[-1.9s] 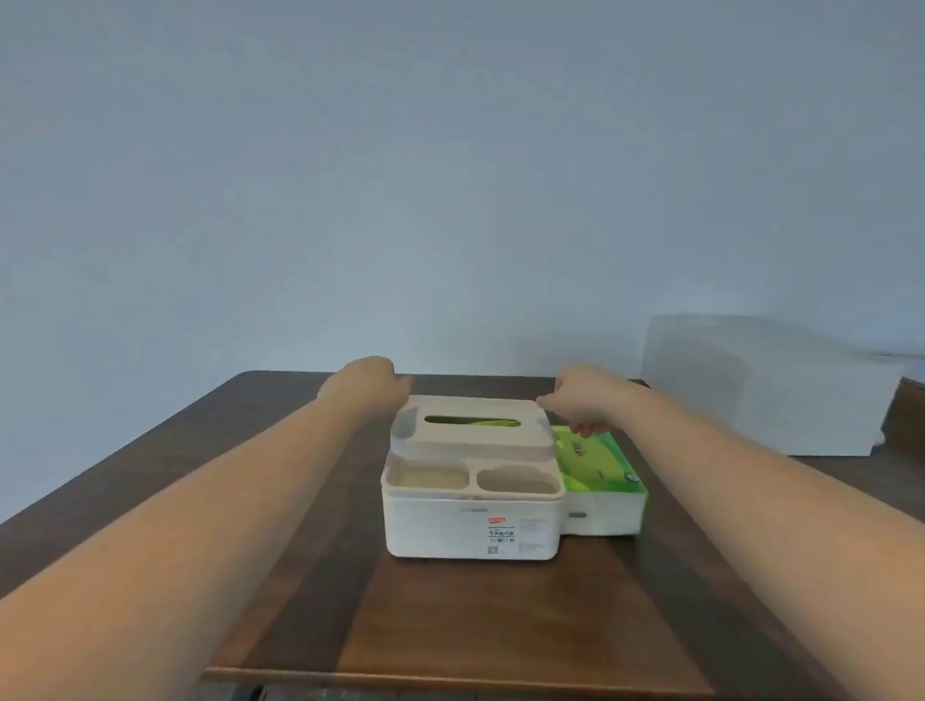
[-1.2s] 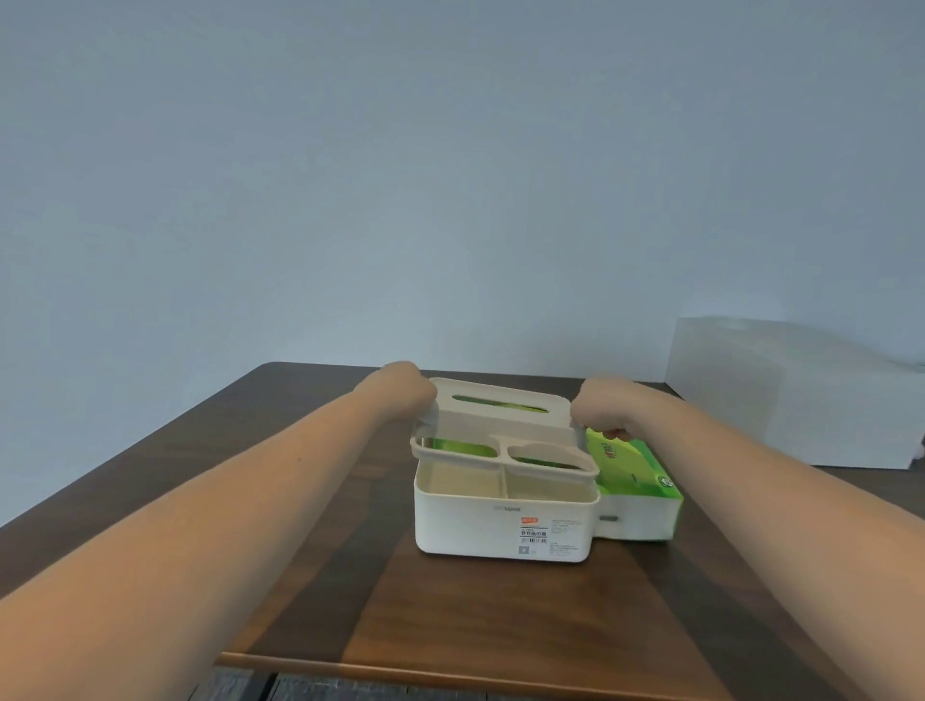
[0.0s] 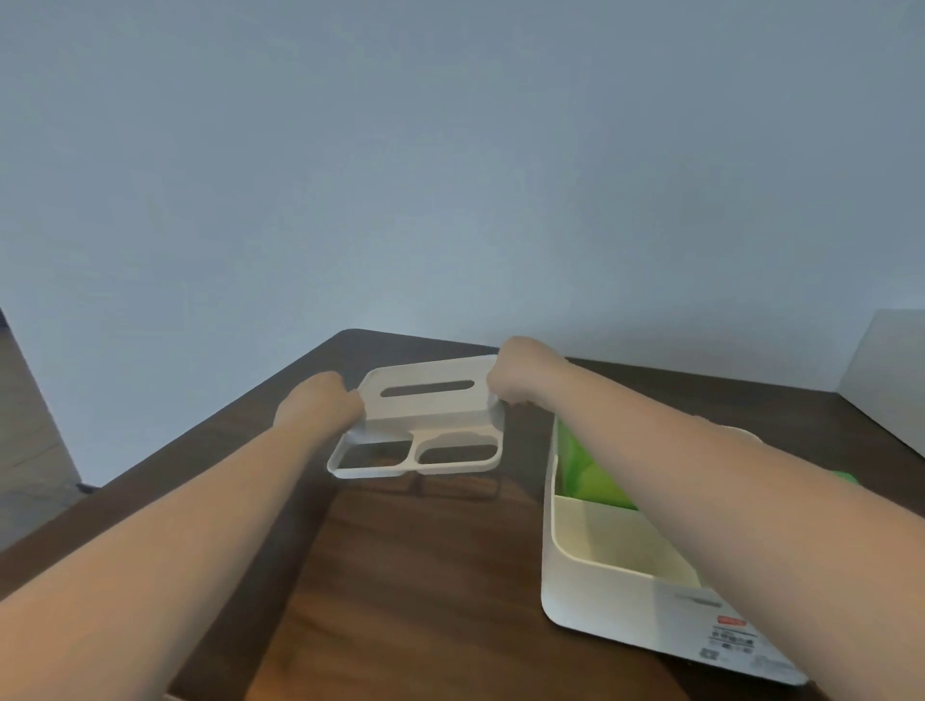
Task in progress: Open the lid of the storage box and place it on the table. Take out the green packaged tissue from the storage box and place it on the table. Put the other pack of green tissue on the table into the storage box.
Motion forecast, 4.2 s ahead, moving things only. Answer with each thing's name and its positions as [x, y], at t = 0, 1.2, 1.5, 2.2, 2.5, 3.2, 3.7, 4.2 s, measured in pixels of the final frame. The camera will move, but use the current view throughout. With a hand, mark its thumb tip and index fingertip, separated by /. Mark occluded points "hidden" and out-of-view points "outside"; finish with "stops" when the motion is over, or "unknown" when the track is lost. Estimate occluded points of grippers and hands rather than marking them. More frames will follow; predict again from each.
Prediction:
white slotted box lid: [425, 412] [445, 449] stops
green tissue pack: [590, 474] [590, 474] [590, 474] [650, 393] [603, 349] [582, 402] [578, 413] [578, 413]
green tissue pack: [844, 478] [844, 478] [844, 478] [844, 478] [870, 574] [833, 454] [711, 460] [703, 487]
left hand: [345, 395]/[340, 408] [420, 379]/[414, 388] [600, 405]/[573, 398] [585, 364]/[589, 370] [540, 345]/[546, 347] [516, 393]/[521, 388] [498, 390]/[499, 378] [446, 402]/[448, 391]
right hand: [517, 387]/[514, 398] [562, 373]/[561, 396] [716, 406]/[721, 426] [800, 472]/[806, 481] [785, 509]/[805, 471] [795, 433]/[799, 368] [655, 471]/[596, 357] [650, 512]/[583, 403]

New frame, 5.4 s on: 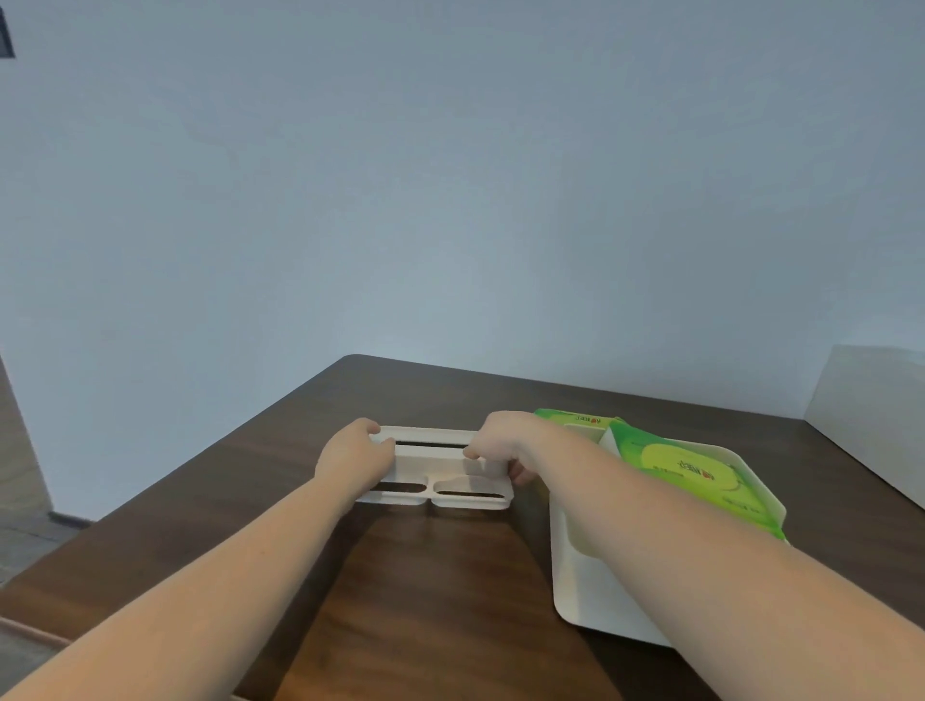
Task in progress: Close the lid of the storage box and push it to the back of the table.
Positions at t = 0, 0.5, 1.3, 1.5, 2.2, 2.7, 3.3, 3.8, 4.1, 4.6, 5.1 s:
white slotted box lid: [431, 464] [497, 416] [687, 494] [685, 499] [666, 493] [677, 497] [686, 502] [687, 505] [694, 508] [716, 509] [817, 462]
white storage box: [614, 571] [614, 571] [614, 571] [614, 571] [614, 571] [614, 571] [614, 571] [614, 571] [645, 563] [655, 567] [756, 527]
green tissue pack: [694, 477] [694, 477] [694, 477] [694, 477] [694, 477] [694, 477] [694, 477] [694, 477] [691, 485] [716, 487] [812, 443]
left hand: [383, 437]/[373, 424] [442, 392]/[423, 375] [580, 436]/[572, 418] [568, 459]/[571, 418] [561, 454]/[574, 449] [587, 435]/[570, 458] [582, 491]/[582, 515] [573, 504]/[581, 530] [578, 509]/[586, 535] [571, 513]/[576, 552] [697, 466]/[711, 500]
right hand: [473, 453]/[485, 451] [564, 392]/[564, 394] [764, 485]/[791, 500] [755, 474]/[780, 489] [764, 501]/[762, 503] [747, 455]/[771, 522] [779, 563]/[779, 591] [798, 575]/[771, 589] [806, 585]/[799, 617] [833, 613]/[844, 612] [914, 559]/[922, 553]

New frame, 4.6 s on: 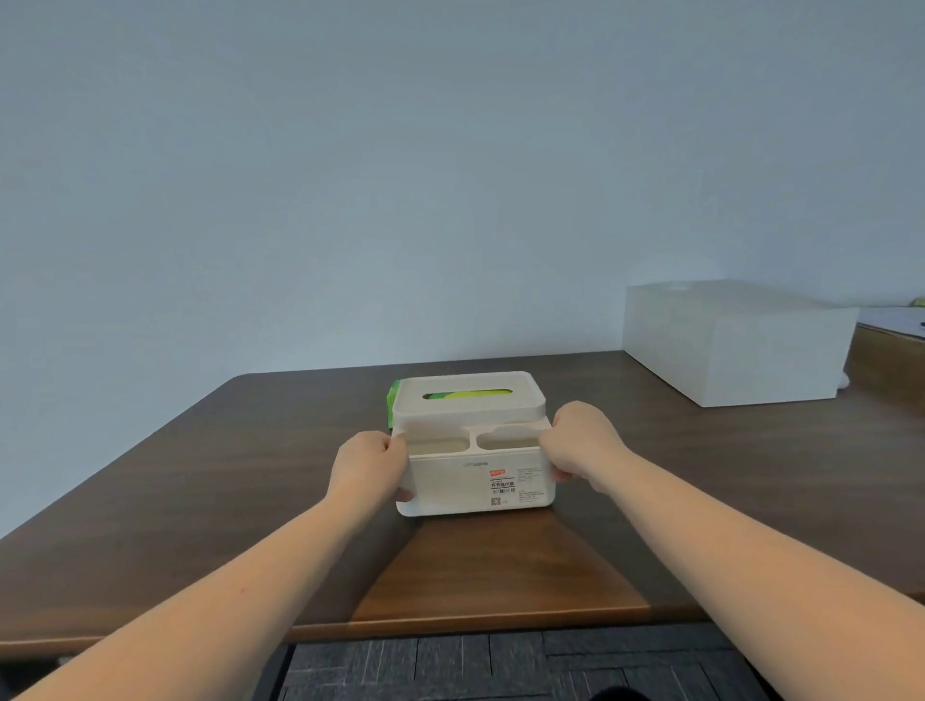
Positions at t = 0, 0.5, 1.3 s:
white slotted box lid: [470, 409] [555, 369] [590, 325]
white storage box: [474, 473] [561, 421] [596, 360]
green tissue pack: [468, 395] [550, 358] [587, 319]
left hand: [387, 442]/[383, 465] [492, 392]/[496, 411] [545, 350]/[548, 356]
right hand: [565, 462]/[560, 456] [634, 419]/[631, 412] [649, 348]/[647, 347]

